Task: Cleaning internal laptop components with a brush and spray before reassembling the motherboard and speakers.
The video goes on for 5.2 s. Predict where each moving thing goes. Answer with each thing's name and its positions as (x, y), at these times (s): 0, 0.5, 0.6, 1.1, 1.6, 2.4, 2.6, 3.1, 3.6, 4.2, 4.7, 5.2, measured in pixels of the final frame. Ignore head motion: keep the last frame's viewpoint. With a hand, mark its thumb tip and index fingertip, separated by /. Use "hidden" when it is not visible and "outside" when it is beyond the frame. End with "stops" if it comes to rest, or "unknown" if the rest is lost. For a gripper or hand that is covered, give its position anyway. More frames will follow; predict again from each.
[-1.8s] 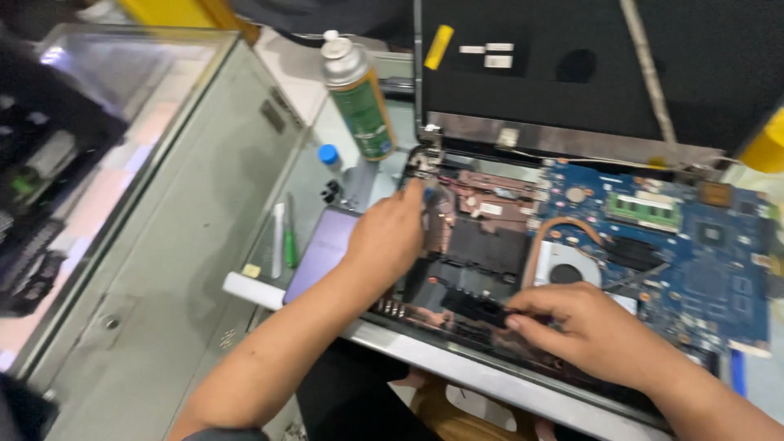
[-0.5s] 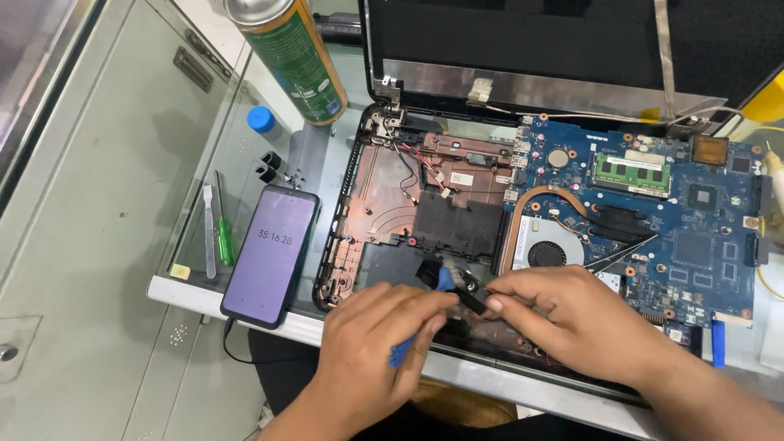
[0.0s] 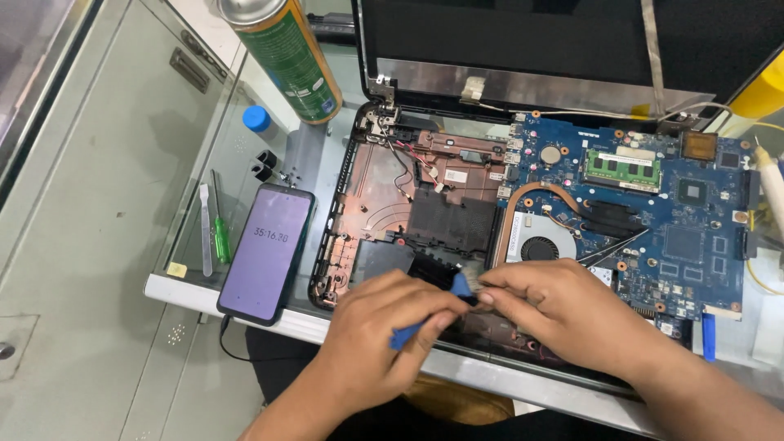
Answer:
small blue cleaning brush: (429, 314) (430, 341) (388, 319) (380, 306) (421, 318) (410, 321) (407, 312) (410, 323) (419, 327) (408, 318) (425, 299) (402, 292)
black laptop speaker module: (441, 277) (443, 282) (448, 285) (453, 284) (445, 277) (449, 282) (452, 282) stops
left hand: (450, 315)/(463, 310) (452, 343)/(463, 331) (414, 311)/(421, 300) (404, 299)/(411, 283) (445, 309)/(455, 301) (429, 316)/(443, 312) (422, 304)/(434, 304) (429, 316)/(441, 310) (438, 321)/(452, 312) (430, 308)/(442, 301) (444, 292)/(456, 282) (421, 285)/(438, 281)
right hand: (484, 299)/(474, 297) (486, 297)/(475, 303) (486, 298)/(479, 308) (489, 296)/(472, 305) (484, 299)/(476, 305) (484, 299)/(471, 300) (485, 298)/(473, 301) (485, 291)/(474, 303) (487, 288)/(473, 301) stops

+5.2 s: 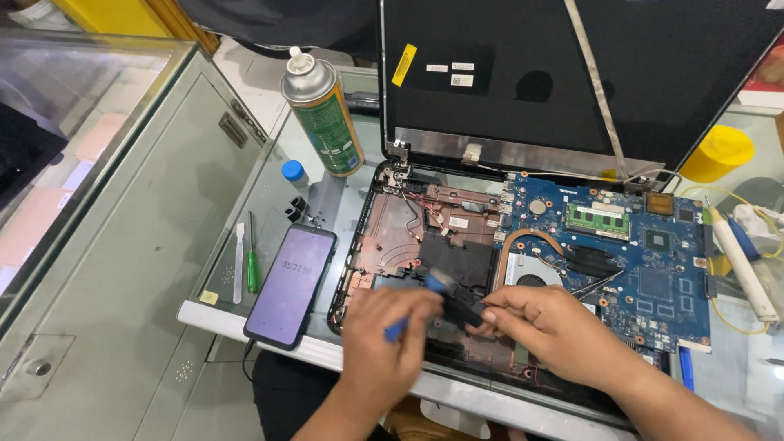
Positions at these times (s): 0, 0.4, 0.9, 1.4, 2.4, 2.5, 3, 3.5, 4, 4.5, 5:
small blue cleaning brush: (413, 309) (355, 305) (402, 309) (441, 347) (408, 265) stops
left hand: (427, 307)/(442, 306) (371, 292)/(393, 294) (417, 307)/(429, 314) (460, 346)/(460, 342) (486, 214)/(490, 212) (482, 221)/(486, 217) (476, 219)/(473, 221) (459, 196)/(466, 199) (457, 210)/(463, 211) (461, 208)/(462, 210) (488, 179)/(478, 185)
right hand: (487, 314)/(473, 327) (488, 311)/(471, 325) (485, 316)/(472, 325) (487, 315)/(475, 325) (496, 328)/(478, 332) (496, 326)/(481, 333) (494, 325)/(479, 332) (495, 325)/(480, 330) (498, 317)/(481, 322) (495, 314)/(478, 317) (493, 322)/(476, 325)

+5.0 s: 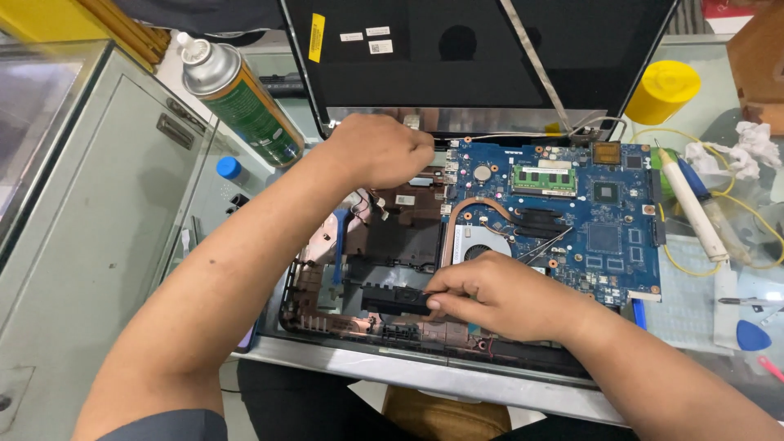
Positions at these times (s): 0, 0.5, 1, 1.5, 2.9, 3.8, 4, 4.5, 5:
black laptop speaker module: (396, 300) (395, 304) (396, 302) (397, 303) (405, 292) (400, 285) stops
left hand: (424, 149)/(421, 156) (440, 135)/(421, 148) (437, 126)/(424, 162) (408, 152)/(430, 159) (351, 160)/(359, 166) (354, 267)/(351, 257) (355, 264)/(352, 257) (365, 256)/(354, 254) (362, 264)/(350, 250)

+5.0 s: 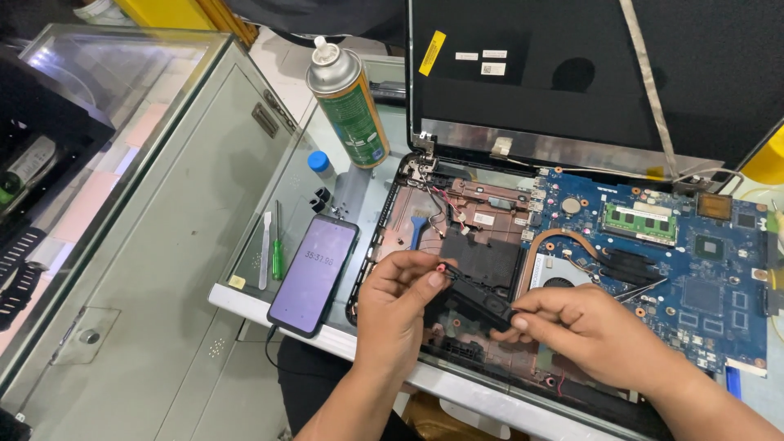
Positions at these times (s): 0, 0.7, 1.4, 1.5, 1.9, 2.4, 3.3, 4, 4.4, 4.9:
black laptop speaker module: (478, 301) (477, 306) (428, 312) (422, 309) (407, 301) (411, 300) (415, 320) (405, 319) (405, 322) (397, 315)
left hand: (444, 276)/(433, 261) (442, 282)/(442, 259) (346, 332)/(348, 317) (347, 332)/(347, 321) (360, 325)/(349, 298) (391, 317)/(377, 304) (385, 313)/(373, 305) (369, 312)/(364, 302) (372, 313)/(366, 303) (358, 311)/(361, 298)
right hand: (514, 321)/(498, 330) (516, 325)/(495, 329) (462, 338)/(459, 318) (463, 336)/(452, 312) (441, 319)/(435, 297) (445, 315)/(437, 295) (448, 337)/(429, 316) (456, 337)/(421, 317) (432, 356)/(421, 319) (418, 338)/(423, 318)

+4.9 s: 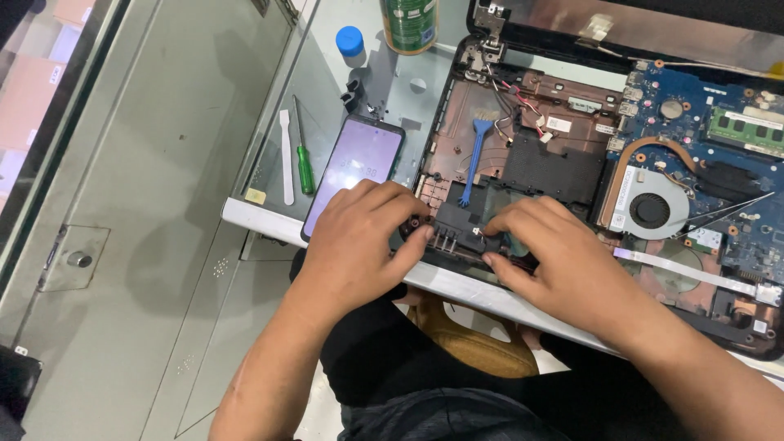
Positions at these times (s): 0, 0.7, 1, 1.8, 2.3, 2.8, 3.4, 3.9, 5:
black laptop speaker module: (466, 235) (463, 238) (463, 237) (464, 240) (465, 239) (466, 238) (468, 236) (475, 246) (475, 251)
left hand: (426, 231)/(424, 216) (387, 244)/(394, 236) (394, 245)/(404, 232) (404, 240)/(404, 240) (421, 254)/(432, 235) (421, 252)/(433, 226) (421, 247)/(440, 230) (452, 267)/(458, 230) (428, 280)/(456, 246)
right hand: (487, 260)/(489, 238) (489, 266)/(488, 242) (490, 267)/(488, 241) (504, 256)/(484, 247) (494, 270)/(484, 249) stops

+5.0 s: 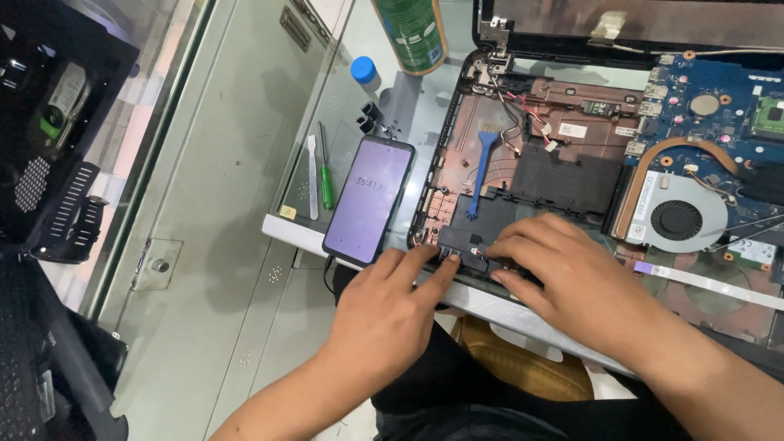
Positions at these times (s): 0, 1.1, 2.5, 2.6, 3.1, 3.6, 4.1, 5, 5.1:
left hand: (425, 288)/(453, 256) (435, 270)/(447, 250) (436, 252)/(446, 251) (437, 253)/(447, 249) (436, 252)/(439, 253) (430, 252)/(435, 257) (439, 252)/(441, 254) (418, 262)/(450, 240) (419, 266)/(448, 247)

